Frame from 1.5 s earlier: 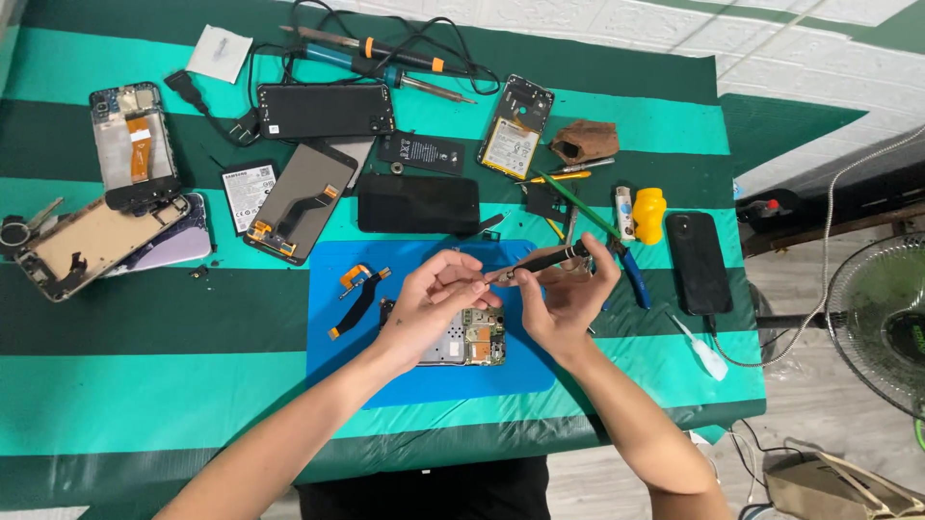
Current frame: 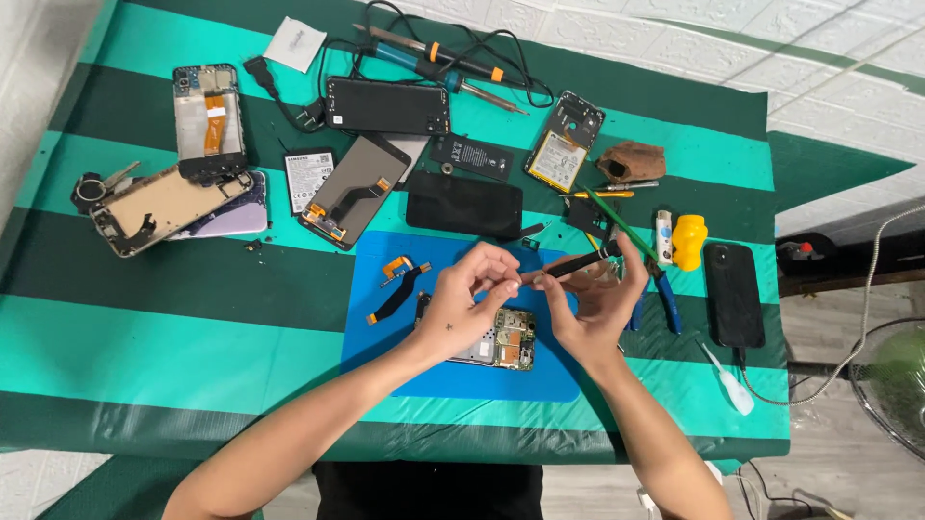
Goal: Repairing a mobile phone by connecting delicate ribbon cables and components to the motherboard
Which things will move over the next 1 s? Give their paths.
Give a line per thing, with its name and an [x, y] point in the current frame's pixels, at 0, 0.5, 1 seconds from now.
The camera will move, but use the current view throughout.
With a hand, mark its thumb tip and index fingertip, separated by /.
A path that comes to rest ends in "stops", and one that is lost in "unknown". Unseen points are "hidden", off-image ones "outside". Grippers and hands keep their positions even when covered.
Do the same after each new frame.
right hand: [548, 278]/[624, 236] [549, 280]/[632, 244] [543, 284]/[629, 260]

